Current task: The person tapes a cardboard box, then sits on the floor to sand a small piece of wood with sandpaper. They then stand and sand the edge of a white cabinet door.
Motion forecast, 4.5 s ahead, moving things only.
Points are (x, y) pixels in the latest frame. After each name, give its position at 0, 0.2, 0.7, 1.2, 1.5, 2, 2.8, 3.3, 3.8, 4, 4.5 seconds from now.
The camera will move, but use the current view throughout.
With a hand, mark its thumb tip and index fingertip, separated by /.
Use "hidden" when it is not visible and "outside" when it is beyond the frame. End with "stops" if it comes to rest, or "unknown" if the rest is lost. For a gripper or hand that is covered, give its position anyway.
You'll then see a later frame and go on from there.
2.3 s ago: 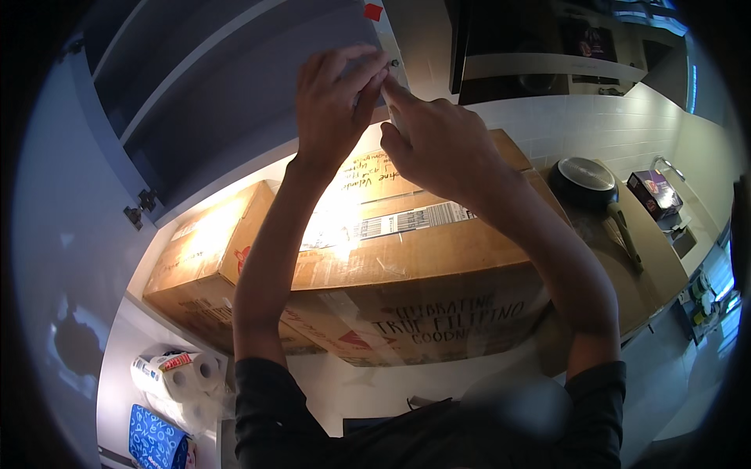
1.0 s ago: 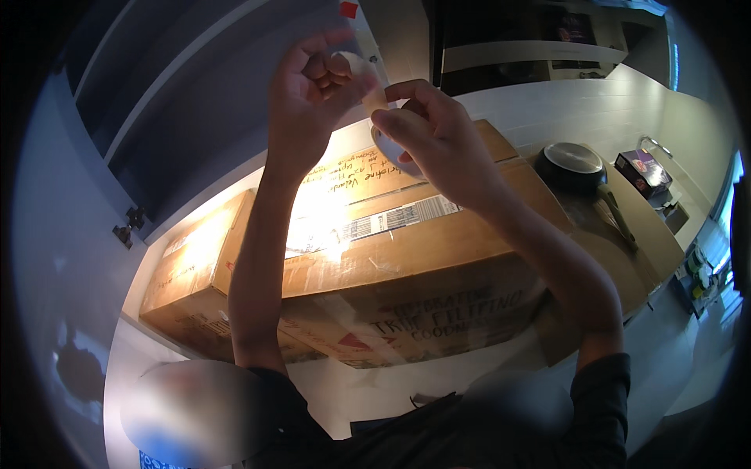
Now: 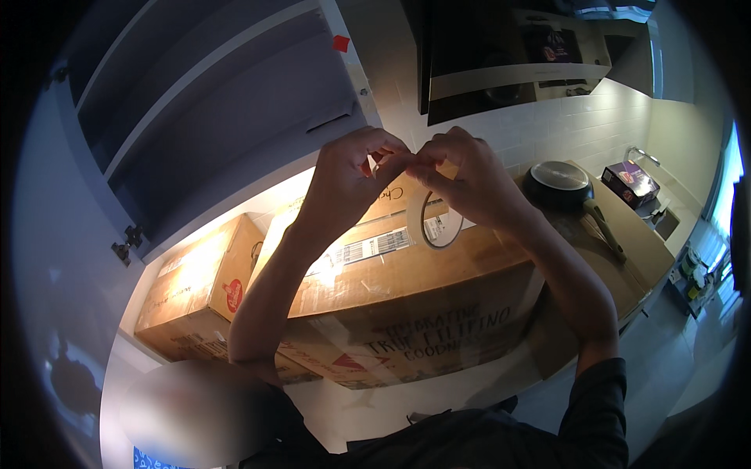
roll of masking tape: (439, 217) (441, 219) (427, 208) (444, 231) (448, 239) stops
short strip of masking tape: (379, 162) (385, 164) (333, 117) (322, 103) (340, 102) (354, 114) (358, 102) (356, 97) (353, 96) (351, 97) (347, 93)
left hand: (411, 163)/(406, 157) (414, 161)/(410, 160) (348, 105)/(353, 108) (332, 100)/(339, 98) (337, 104)/(347, 96) (351, 122)/(362, 112) (351, 97)/(351, 99) (353, 93)/(347, 95) (353, 94)/(350, 93) (353, 94)/(347, 94) (353, 93)/(343, 84)
right hand: (411, 170)/(424, 175) (417, 170)/(430, 175) (426, 164)/(435, 164) (410, 205)/(395, 179) (392, 149)/(402, 140) (362, 118)/(367, 122) (365, 109)/(368, 118) (359, 105)/(369, 116) (358, 104)/(369, 117) (358, 104)/(369, 119) (363, 110)/(382, 128)

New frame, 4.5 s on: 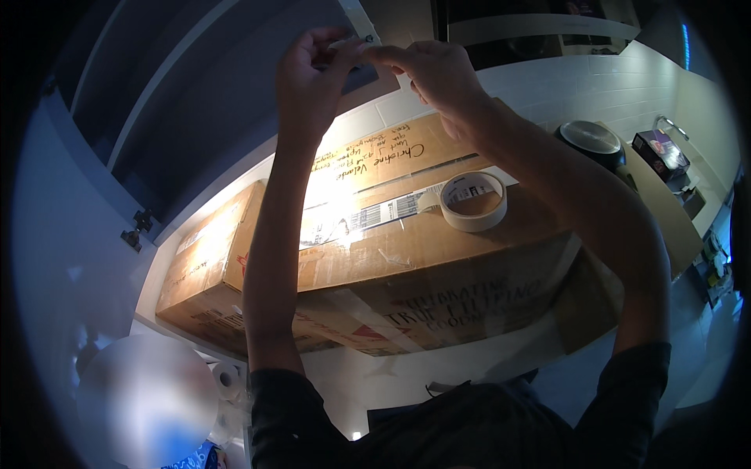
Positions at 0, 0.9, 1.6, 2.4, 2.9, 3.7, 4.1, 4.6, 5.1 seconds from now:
roll of masking tape: (473, 202) (473, 202) (468, 175) (480, 99) (484, 113) (505, 128) (507, 102) (495, 165) (506, 170)
short strip of masking tape: (351, 45) (378, 57) hidden hidden hidden hidden hidden hidden hidden
short strip of masking tape: hidden hidden hidden hidden hidden hidden (446, 110) (331, 41) (350, 42)
left hand: (358, 44)/(347, 36) (382, 55)/(367, 52) (410, 79)/(367, 49) (427, 98)/(406, 55) (433, 103)/(437, 94) (467, 117)/(461, 118) (432, 97)/(432, 96) (333, 41)/(341, 35) (352, 52)/(354, 37)
right hand: (371, 61)/(394, 80) (393, 75)/(416, 85) (484, 207)/(489, 186) (504, 140)/(502, 117) (505, 147)/(492, 106) (480, 132)/(484, 135) (484, 121)/(473, 118) (479, 186)/(462, 138) (369, 33)/(377, 17)

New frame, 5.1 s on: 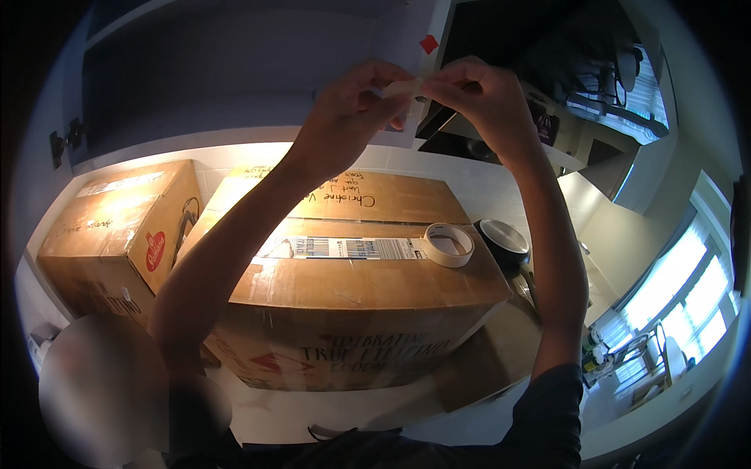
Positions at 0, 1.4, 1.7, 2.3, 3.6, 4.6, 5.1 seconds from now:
roll of masking tape: (448, 244) (448, 244) (448, 244) (448, 244) (448, 244) (442, 239) (571, 390)
left hand: (405, 99)/(407, 86) (412, 96)/(393, 97) (412, 99)/(392, 100) (413, 99)/(392, 100) (405, 96)/(387, 95) (405, 124)/(395, 72) (412, 129)/(369, 83)
right hand: (425, 92)/(429, 81) (421, 84)/(432, 69) (424, 85)/(436, 70) (430, 86)/(442, 77) (413, 80)/(437, 67) (448, 256)/(450, 251) (577, 404)/(577, 399)

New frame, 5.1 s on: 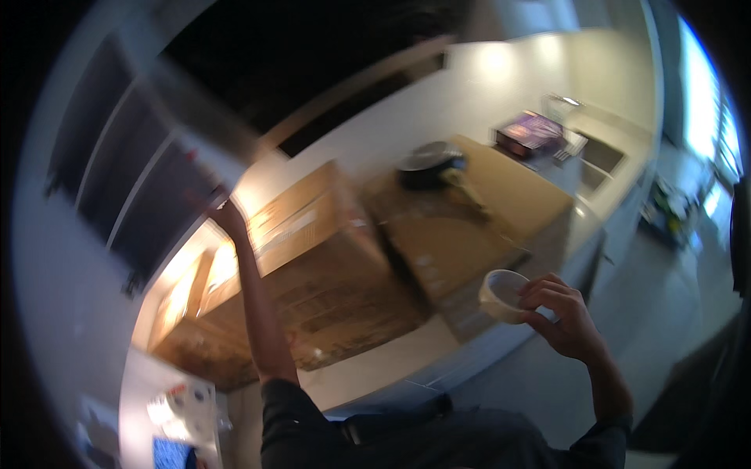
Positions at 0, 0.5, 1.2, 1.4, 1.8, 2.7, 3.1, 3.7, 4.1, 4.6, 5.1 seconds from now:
roll of masking tape: (507, 295) (652, 335) (686, 315) (691, 312) (700, 305) (695, 213) (684, 211) (674, 206) stops
left hand: (223, 186)/(191, 191) (591, 278)/(595, 262) (662, 246)/(660, 237) (655, 244)/(651, 238) (607, 267)/(603, 272) (651, 174)/(649, 178) (686, 250)/(687, 257) (704, 260)/(705, 267) (704, 275)/(703, 282) (672, 288)/(668, 295) (650, 222)/(649, 222)
right hand: (520, 314)/(522, 306) (649, 344)/(645, 353) (595, 428)/(588, 431) (619, 404)/(615, 406) (699, 316)/(697, 317) (695, 222)/(695, 227) (682, 218)/(682, 221) (675, 218)/(673, 218) (677, 227)/(674, 223) (677, 244)/(677, 247) (682, 258)/(681, 258)

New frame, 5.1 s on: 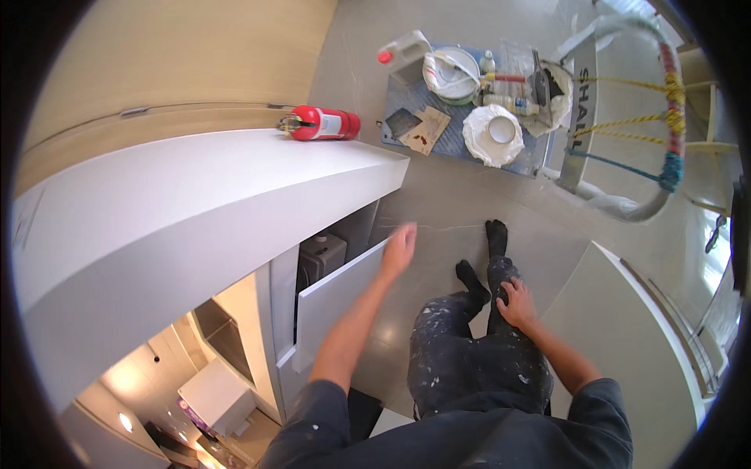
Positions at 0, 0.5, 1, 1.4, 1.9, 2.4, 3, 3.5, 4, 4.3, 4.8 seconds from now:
stained grey metal scraper: (401, 122) (401, 122) (404, 118) (407, 120) (393, 122) (416, 165) (422, 219) (431, 213) (423, 218) (428, 222) (438, 222)
dark blue steel scraper: hidden hidden hidden hidden hidden (438, 137) (452, 178) (486, 195) (491, 199) (500, 195) (495, 209)
left hand: (412, 235)/(412, 227) (397, 133)/(395, 105) (394, 127)/(387, 102) (399, 126)/(396, 103) (387, 121)/(384, 108) (409, 154)/(407, 141) (420, 207)/(420, 194) (422, 198)/(430, 191) (416, 201)/(422, 192) (416, 204)/(420, 193) (431, 205)/(435, 194)
right hand: (499, 300)/(504, 283) (500, 246)/(502, 228) (531, 222)/(542, 208) (534, 213)/(547, 202) (534, 203)/(547, 193) (486, 200)/(489, 187) (464, 190)/(456, 185) (492, 205)/(487, 202) (500, 204)/(499, 202) (515, 202)/(509, 198) (500, 218)/(498, 213)

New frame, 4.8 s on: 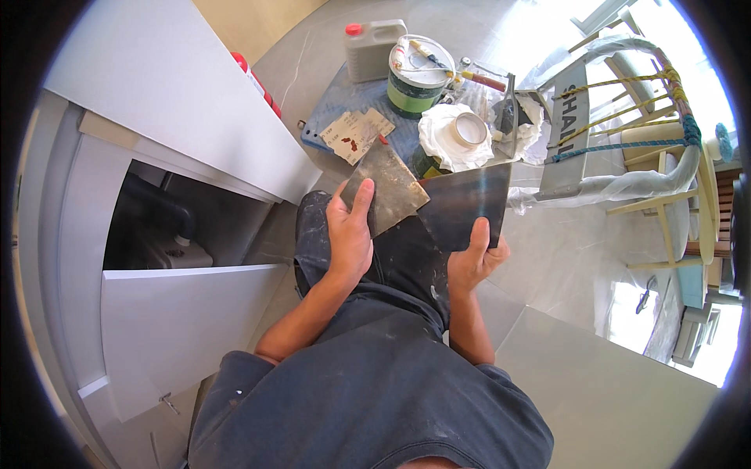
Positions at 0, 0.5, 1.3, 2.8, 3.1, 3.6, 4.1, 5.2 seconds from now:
stained grey metal scraper: (385, 188) (370, 185) (411, 229) (373, 190) (349, 187) (326, 234) (313, 238) (311, 226)
dark blue steel scraper: (467, 205) (462, 208) (464, 194) (445, 195) (397, 187) (388, 144) stops
left hand: (365, 182)/(371, 173) (353, 184)/(359, 185) (399, 229)/(396, 228) (355, 181)/(359, 173) (330, 182)/(336, 173) (312, 230)/(319, 224) (298, 234)/(303, 229) (298, 226)/(300, 222)
right hand: (476, 219)/(470, 214) (493, 210)/(485, 203) (491, 197)/(483, 190) (446, 216)/(450, 196) (403, 194)/(402, 189) (389, 150)/(387, 145) (385, 150)/(382, 144) (388, 141)/(386, 138)

